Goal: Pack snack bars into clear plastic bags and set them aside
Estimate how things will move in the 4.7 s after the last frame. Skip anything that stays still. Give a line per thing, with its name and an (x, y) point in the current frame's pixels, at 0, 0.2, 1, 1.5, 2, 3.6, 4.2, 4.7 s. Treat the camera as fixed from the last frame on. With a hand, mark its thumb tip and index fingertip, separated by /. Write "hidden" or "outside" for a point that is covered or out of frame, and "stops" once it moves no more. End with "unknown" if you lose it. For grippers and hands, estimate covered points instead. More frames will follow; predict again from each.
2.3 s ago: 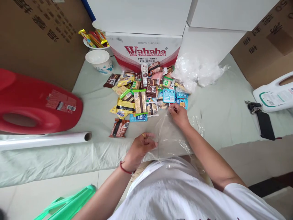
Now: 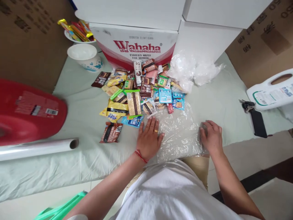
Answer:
clear plastic wrap sheet: (178, 134) (170, 138) stops
green-edged cracker packet: (134, 103) (134, 103) (132, 104) (187, 116) (173, 126) (172, 133) stops
pale yellow cracker packet: (111, 91) (111, 91) (111, 91) (111, 91) (111, 91) (106, 93) (169, 130) (168, 132)
left hand: (162, 133)/(159, 120) (163, 132)/(161, 120) (159, 129)/(161, 120) (161, 130)/(160, 117) (164, 138)/(160, 117) (163, 143)/(160, 119) (163, 140)/(161, 117) (163, 145)/(159, 117)
right hand: (200, 128)/(201, 121) (190, 131)/(189, 120) (128, 109)/(134, 101) (188, 114)/(185, 110) (172, 131)/(167, 116) (106, 86)/(115, 92) (176, 138)/(172, 123) (172, 137)/(163, 126)

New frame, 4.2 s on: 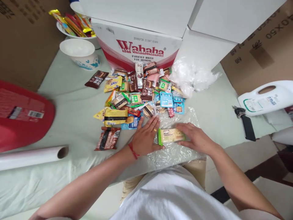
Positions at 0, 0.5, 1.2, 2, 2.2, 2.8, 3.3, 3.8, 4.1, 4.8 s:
clear plastic wrap sheet: (176, 145) (176, 145) (176, 145) (177, 138) (180, 136) (172, 131) (174, 128) (177, 134) stops
pale yellow cracker packet: (172, 135) (171, 136) (174, 138) (188, 137) (188, 137) (188, 137) (188, 137) (185, 136) stops
left hand: (165, 145)/(162, 121) (165, 151)/(161, 121) (163, 147)/(161, 120) (153, 169)/(158, 169) (152, 157)/(157, 156) (150, 142)/(151, 138) (176, 140)/(179, 135) (175, 141)/(176, 141) (168, 144)/(170, 144) (158, 141)/(152, 142)
right hand: (180, 143)/(175, 128) (174, 141)/(165, 131) (172, 147)/(168, 129) (199, 157)/(194, 153) (204, 150)/(199, 150) (195, 121)/(193, 116) (171, 114)/(173, 110) (186, 139)/(180, 140) (182, 151)/(182, 150) (183, 150)/(176, 141)

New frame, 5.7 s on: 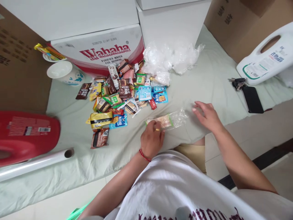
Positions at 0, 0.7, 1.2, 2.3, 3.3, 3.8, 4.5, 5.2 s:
clear plastic wrap sheet: (167, 121) (161, 121) (157, 122) (171, 111) (204, 35) (203, 40) stops
green-edged cracker packet: (162, 122) (160, 122) (156, 122) (171, 111) (203, 36) (203, 40) stops
pale yellow cracker packet: (162, 121) (161, 121) (156, 121) (171, 110) (204, 35) (204, 39) stops
left hand: (162, 130)/(160, 123) (158, 131)/(164, 123) (145, 131)/(152, 128) (169, 116)/(172, 114) (183, 117)/(187, 114) (182, 118)/(184, 119) (154, 114)/(156, 113) (148, 106)/(149, 100)
right hand: (193, 111)/(192, 105) (167, 113)/(170, 118) (152, 132)/(152, 121) (174, 119)/(173, 114) (206, 36)/(209, 34) unknown

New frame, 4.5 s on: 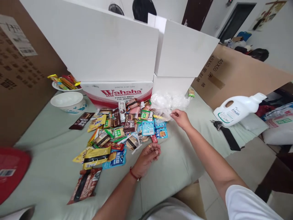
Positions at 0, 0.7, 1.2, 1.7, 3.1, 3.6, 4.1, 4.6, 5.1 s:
clear plastic wrap sheet: (167, 114) (167, 120) (167, 132) (174, 132) (164, 143) (163, 150) (158, 144) (163, 154) (159, 156)
left hand: (160, 152)/(161, 150) (157, 143)/(154, 136) (156, 136)/(156, 139) (165, 135)/(170, 130) (155, 144)/(153, 146) (156, 148)/(160, 150) (158, 150)/(154, 150) (155, 154)/(152, 143) (144, 142)/(148, 152)
right hand: (170, 115)/(171, 116) (170, 120)/(173, 115) (170, 136)/(169, 133) (177, 127)/(176, 125) (171, 137)/(172, 139) (169, 139)/(165, 139) (160, 147)/(162, 142) (171, 147)/(173, 147) (169, 150)/(172, 154)

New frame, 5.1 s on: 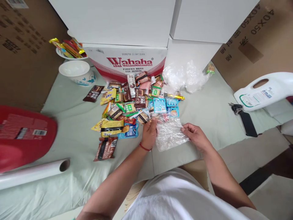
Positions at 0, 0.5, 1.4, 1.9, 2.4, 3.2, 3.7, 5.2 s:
clear plastic wrap sheet: (170, 133) (171, 133) (170, 136) (173, 137) (177, 139) (157, 143) (155, 157) (174, 141)
left hand: (156, 118)/(159, 128) (161, 123)/(160, 125) (160, 124)/(156, 122) (160, 124)/(163, 121) (161, 127)/(161, 126) (147, 125)/(142, 131) (147, 129)/(138, 133) (156, 164)/(160, 166)
right hand: (181, 129)/(183, 132) (190, 124)/(182, 124) (180, 133)/(182, 133) (183, 133)/(185, 134) (188, 129)/(188, 132) (187, 140)/(188, 141) (168, 138)/(169, 138) (195, 126)/(194, 128)

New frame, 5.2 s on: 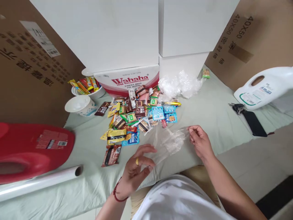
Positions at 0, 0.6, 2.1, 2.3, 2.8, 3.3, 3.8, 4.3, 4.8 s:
clear plastic wrap sheet: (168, 144) (164, 144) (172, 151) (167, 151) (179, 146) (179, 145) (178, 150) stops
brown cocoa snack packet: (141, 109) (141, 109) (141, 109) (141, 109) (141, 109) (141, 109) (141, 109) (146, 108) (125, 101)
left hand: (151, 165)/(155, 167) (141, 165)/(149, 163) (139, 154)/(137, 156) (142, 178)/(135, 177) (161, 144)/(162, 138) (161, 147)/(158, 136) (165, 145)/(163, 133) (164, 146)/(163, 134) (163, 146)/(164, 136)
right hand: (189, 128)/(190, 131) (191, 131)/(192, 134) (205, 130)/(207, 132) (187, 123)/(188, 124) (188, 112)/(188, 111) (191, 133)/(192, 130) (154, 112)/(155, 113) (145, 113)/(150, 110) (125, 108)/(131, 100)

